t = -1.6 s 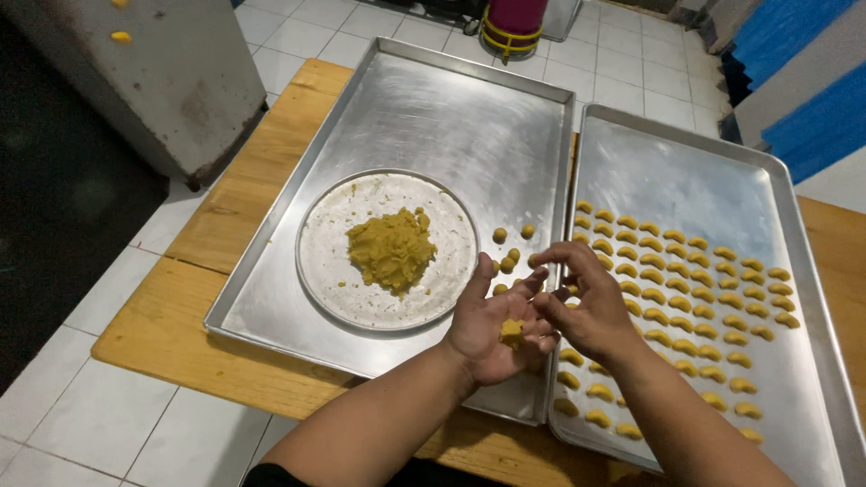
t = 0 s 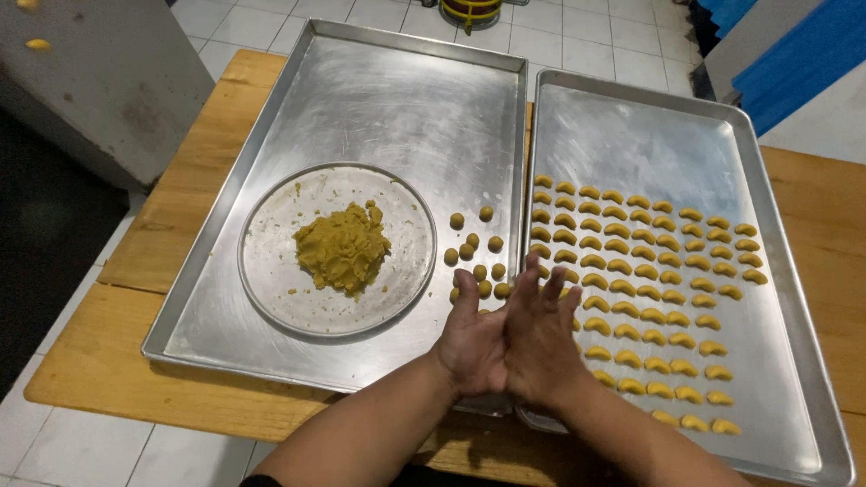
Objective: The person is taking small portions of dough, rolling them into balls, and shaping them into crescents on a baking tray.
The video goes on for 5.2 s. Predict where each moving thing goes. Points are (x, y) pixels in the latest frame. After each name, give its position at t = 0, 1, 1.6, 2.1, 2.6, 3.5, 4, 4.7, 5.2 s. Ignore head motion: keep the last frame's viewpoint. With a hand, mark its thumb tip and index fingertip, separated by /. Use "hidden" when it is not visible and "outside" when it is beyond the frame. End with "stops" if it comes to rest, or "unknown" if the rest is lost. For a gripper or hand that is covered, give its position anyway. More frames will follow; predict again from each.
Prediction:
left hand: (452, 269)/(556, 289) (474, 275)/(568, 286) (455, 272)/(553, 291) (434, 255)/(500, 259) (275, 188)/(331, 168) (295, 200)/(320, 190) (302, 201)/(327, 192) (420, 250)/(465, 254) (422, 266)/(500, 283)
right hand: (487, 391)/(529, 276) (502, 333)/(539, 245) (547, 323)/(514, 250) (509, 347)/(498, 327) (447, 305)/(446, 286) (386, 245)/(378, 241) (388, 241)/(382, 237) (422, 316)/(421, 298) (460, 387)/(455, 284)

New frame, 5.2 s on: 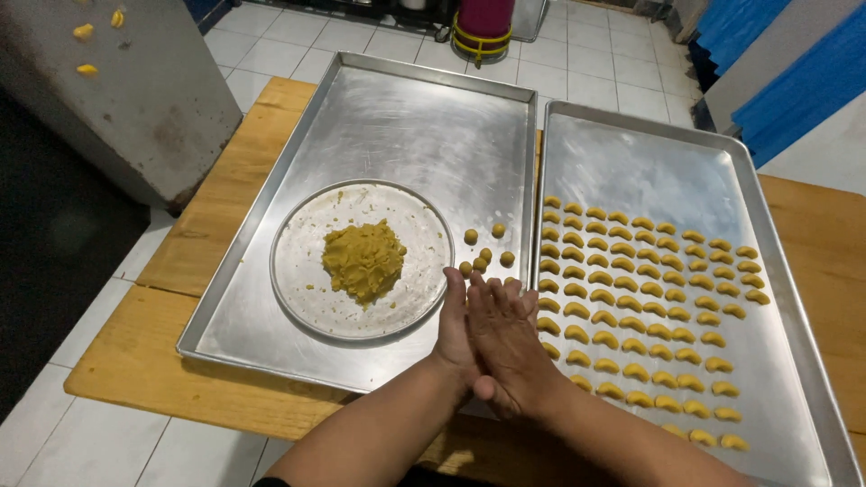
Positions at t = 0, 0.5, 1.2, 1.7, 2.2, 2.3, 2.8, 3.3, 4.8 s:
left hand: (446, 272)/(518, 291) (450, 273)/(543, 285) (449, 341)/(488, 282) (461, 284)/(523, 283) (463, 282)/(529, 284) (462, 281)/(562, 296) (453, 271)/(550, 278) (438, 267)/(505, 278) (339, 217)/(358, 205)
right hand: (483, 380)/(478, 287) (482, 364)/(511, 275) (472, 392)/(490, 295) (460, 422)/(475, 313) (469, 421)/(481, 321) (493, 371)/(524, 281) (533, 340)/(528, 256) (527, 353)/(504, 340) (404, 270)/(398, 264)

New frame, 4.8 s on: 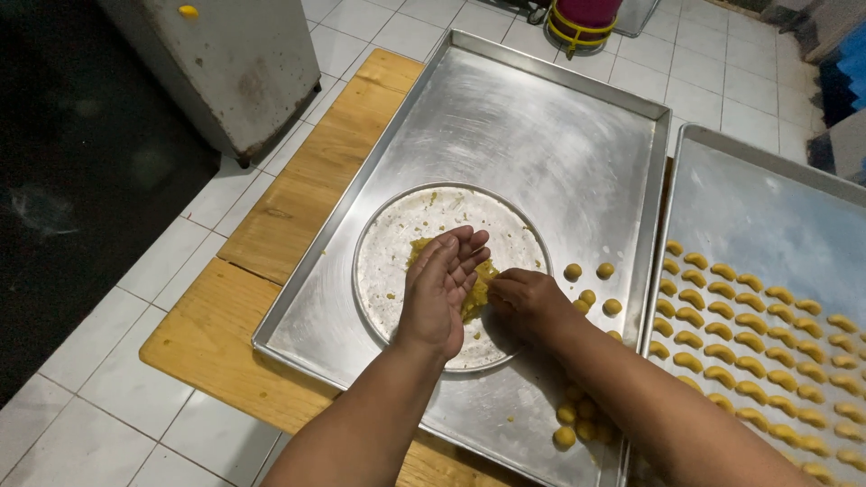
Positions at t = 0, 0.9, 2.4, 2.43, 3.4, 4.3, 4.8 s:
left hand: (451, 243)/(470, 230) (533, 294)/(558, 294) (401, 259)/(480, 231) (402, 262)/(482, 231) (584, 356)/(672, 379) (592, 357)/(697, 394) (590, 361)/(654, 410)
right hand: (491, 298)/(485, 289) (531, 371)/(511, 350) (504, 310)/(483, 287) (516, 307)/(499, 281) outside/(660, 396) (620, 430)/(707, 356) (623, 460)/(702, 347)

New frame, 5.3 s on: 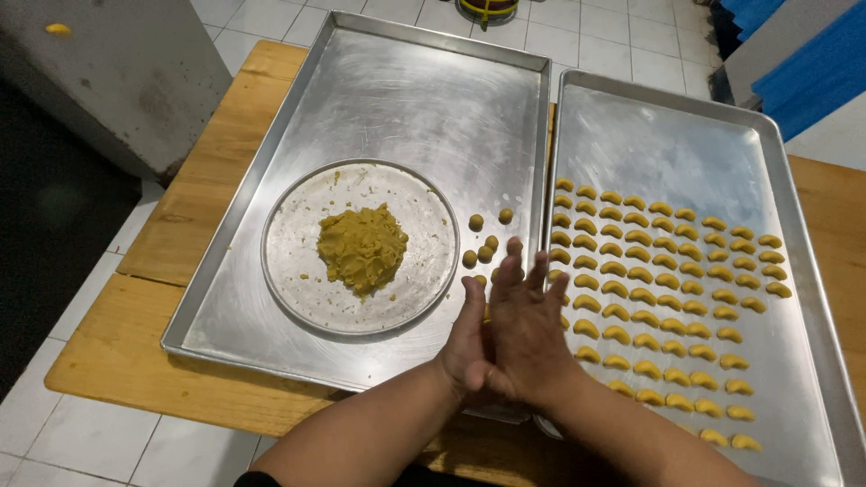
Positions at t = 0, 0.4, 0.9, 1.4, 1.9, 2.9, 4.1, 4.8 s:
small yellow dough ball: hidden hidden hidden hidden (412, 265) hidden hidden (394, 283)
left hand: (464, 274)/(548, 282) (433, 268)/(509, 270) (346, 224)/(414, 204) (284, 228)/(304, 200) (312, 224)/(332, 202) (395, 249)/(469, 253) (439, 256)/(486, 264) (313, 246)/(404, 201)
right hand: (477, 385)/(513, 260) (494, 371)/(468, 332) (517, 296)/(519, 277) (390, 268)/(371, 249) (411, 271)/(410, 257) (403, 406)/(386, 305) (463, 314)/(444, 301) (456, 224)/(438, 212)

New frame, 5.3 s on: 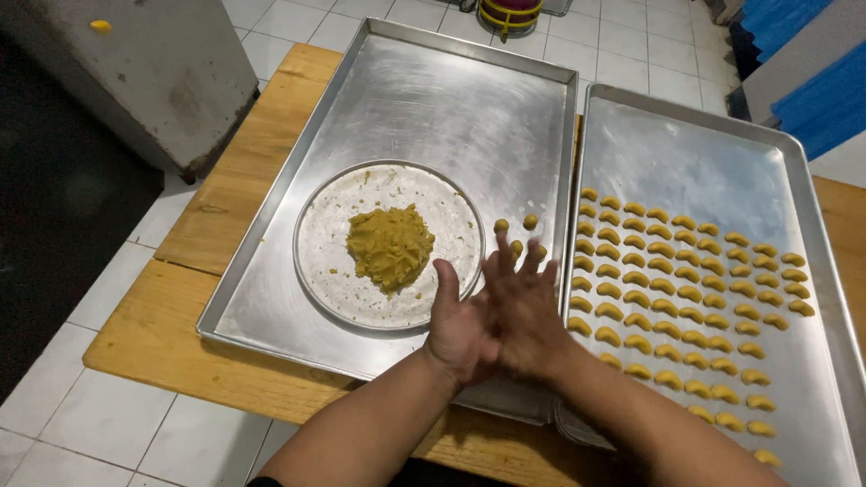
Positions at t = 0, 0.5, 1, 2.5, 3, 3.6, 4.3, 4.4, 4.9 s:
small yellow dough ball: hidden hidden hidden hidden (437, 256) (474, 319) (477, 322) stops
left hand: (435, 261)/(517, 260) (465, 267)/(564, 274) (469, 300)/(539, 283) (324, 232)/(354, 211) (370, 228)/(391, 211) (438, 252)/(517, 258) (444, 265)/(525, 285) (445, 266)/(527, 290) (448, 260)/(532, 274)
right hand: (481, 355)/(483, 268) (496, 320)/(527, 235) (489, 344)/(521, 237) (411, 260)/(400, 251) (445, 253)/(438, 251) (480, 312)/(503, 272) (448, 424)/(444, 319) (467, 391)/(471, 293) (491, 336)/(479, 317)

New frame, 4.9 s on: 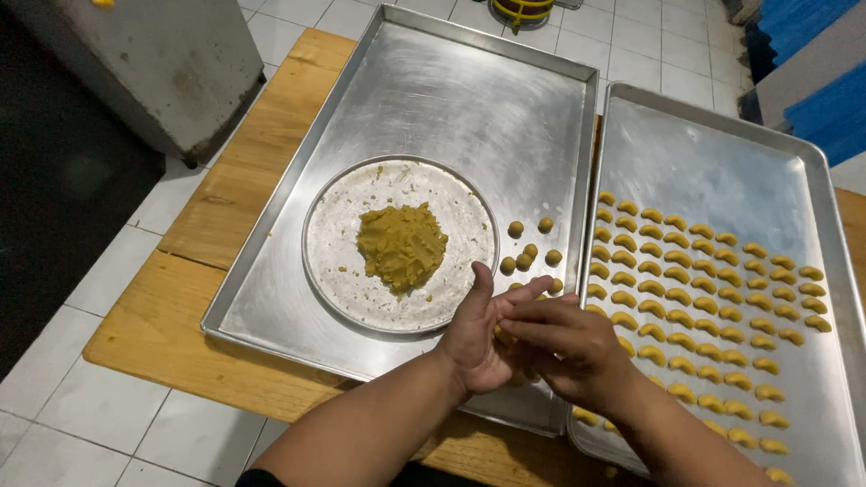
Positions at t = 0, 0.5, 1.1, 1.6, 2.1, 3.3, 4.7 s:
small yellow dough ball: (503, 333) (477, 307) (450, 301) hidden hidden hidden hidden
left hand: (472, 264)/(556, 281) (446, 253)/(481, 252) (393, 243)/(475, 218) (464, 370)/(476, 305) (477, 281)/(558, 287) (475, 262)/(567, 278) (471, 325)/(525, 266)
right hand: (516, 346)/(505, 327) (484, 290)/(485, 271) (468, 244)/(460, 222) (485, 388)/(495, 279) (512, 376)/(537, 289) (466, 424)/(499, 304) (489, 391)/(508, 285)

